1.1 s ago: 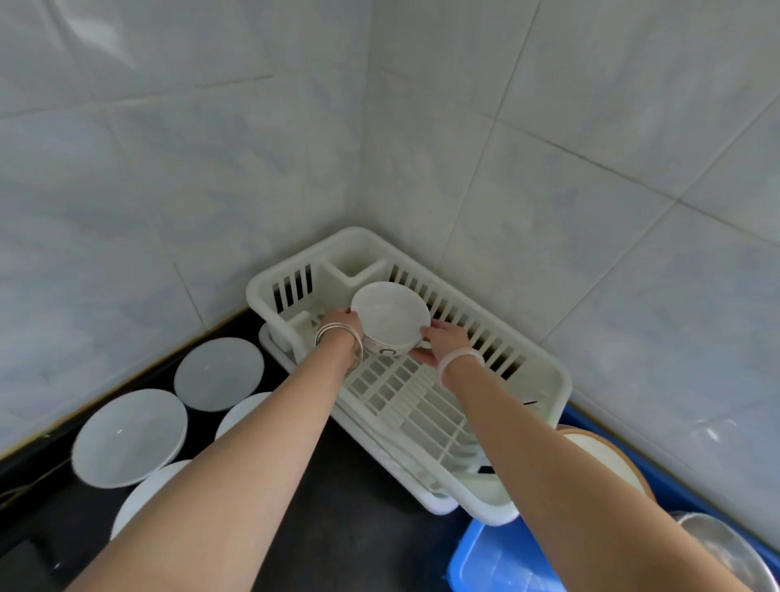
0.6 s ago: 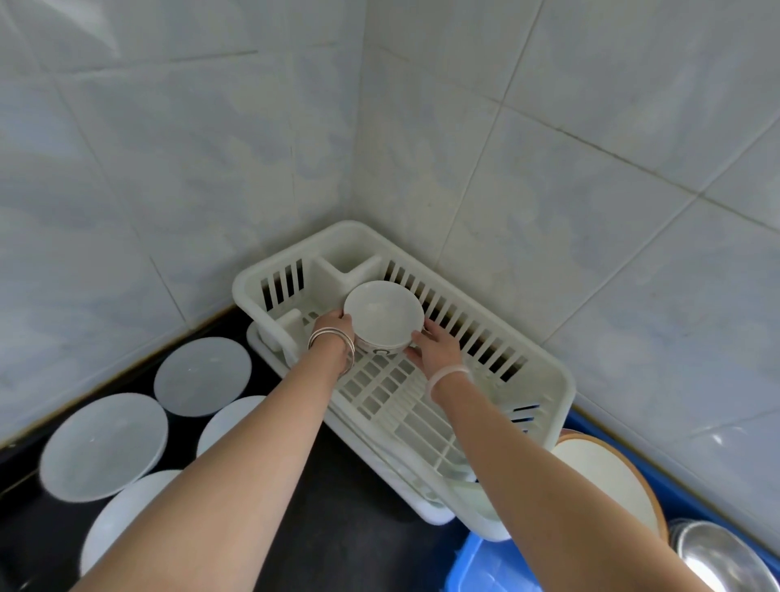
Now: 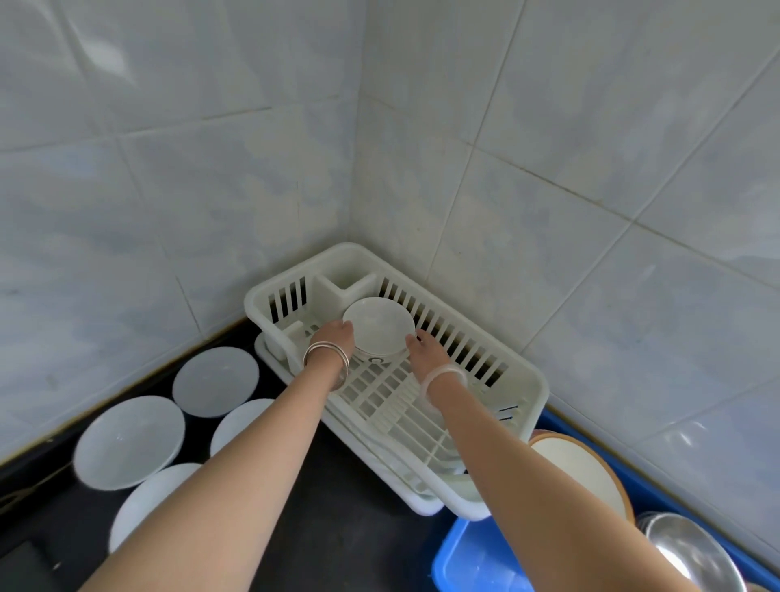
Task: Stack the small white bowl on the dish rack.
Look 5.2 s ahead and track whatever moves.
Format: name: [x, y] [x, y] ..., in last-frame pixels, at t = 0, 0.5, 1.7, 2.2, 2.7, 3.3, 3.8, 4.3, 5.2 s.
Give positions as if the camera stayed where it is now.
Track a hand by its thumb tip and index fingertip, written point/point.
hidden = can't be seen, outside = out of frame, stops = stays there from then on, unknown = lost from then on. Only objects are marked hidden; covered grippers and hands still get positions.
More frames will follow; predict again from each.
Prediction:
small white bowl: [240, 425] [240, 425] [181, 489] [177, 513] [183, 515] [348, 386] [447, 376] [454, 381] [453, 383]
small white bowl with pink pattern: [149, 503] [149, 503] [172, 538] [192, 532] [193, 525] [352, 398] [446, 391] [451, 396] [450, 397]
left hand: [342, 323]/[347, 336] [224, 457]/[223, 430] [88, 555]/[115, 528] [127, 551]/[125, 523] [129, 551]/[128, 522] [295, 402]/[297, 373] [412, 386]/[423, 363] [425, 388]/[427, 371] [416, 373]/[422, 370]
right hand: [411, 334]/[415, 329] [310, 423]/[305, 413] [226, 483]/[228, 473] [213, 501]/[223, 488] [220, 506]/[225, 480] [391, 397]/[384, 375] [478, 374]/[476, 385] [471, 361]/[476, 374] [475, 358]/[470, 352]

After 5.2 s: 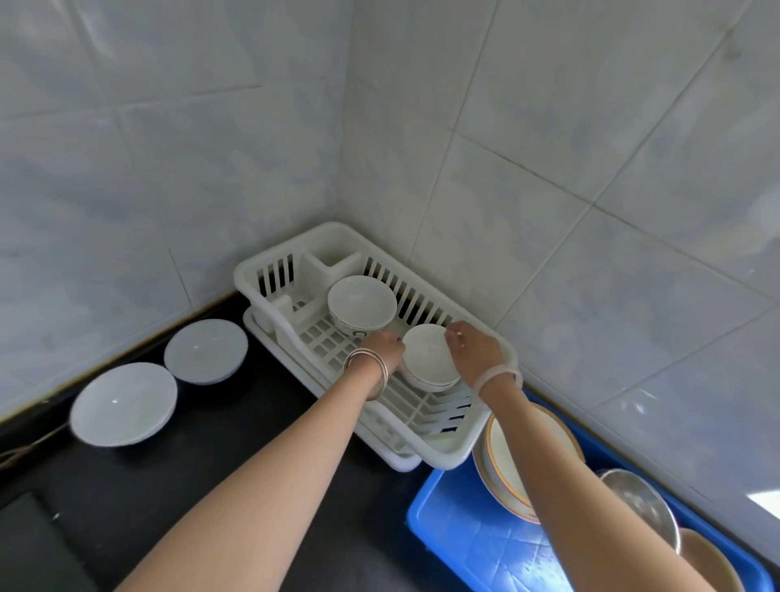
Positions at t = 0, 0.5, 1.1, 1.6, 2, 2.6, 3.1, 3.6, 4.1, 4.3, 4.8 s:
small bluish-white bowl: [206, 352] [206, 352] [209, 351] [179, 346] [132, 381] [128, 395] [174, 366] [349, 317] [366, 349] [368, 355] [366, 357]
small white bowl: [123, 404] [123, 404] [131, 404] [128, 404] [125, 415] [136, 412] [184, 380] [352, 331] [364, 360] [366, 365] [364, 367]
left hand: [396, 343]/[402, 342] [205, 406]/[193, 382] [122, 436]/[69, 419] [98, 436]/[75, 418] [80, 420]/[80, 409] [90, 423]/[87, 406] [131, 386]/[122, 367] [309, 317]/[315, 306] [329, 342]/[339, 337] stops
right hand: [451, 329]/[447, 326] [273, 367]/[270, 366] [235, 365]/[240, 365] [215, 352]/[221, 339] [172, 374]/[176, 368] [163, 392]/[170, 368] [216, 366]/[221, 343] [383, 325]/[384, 312] [391, 369]/[390, 359] [391, 376]/[393, 368] [384, 380]/[387, 369]

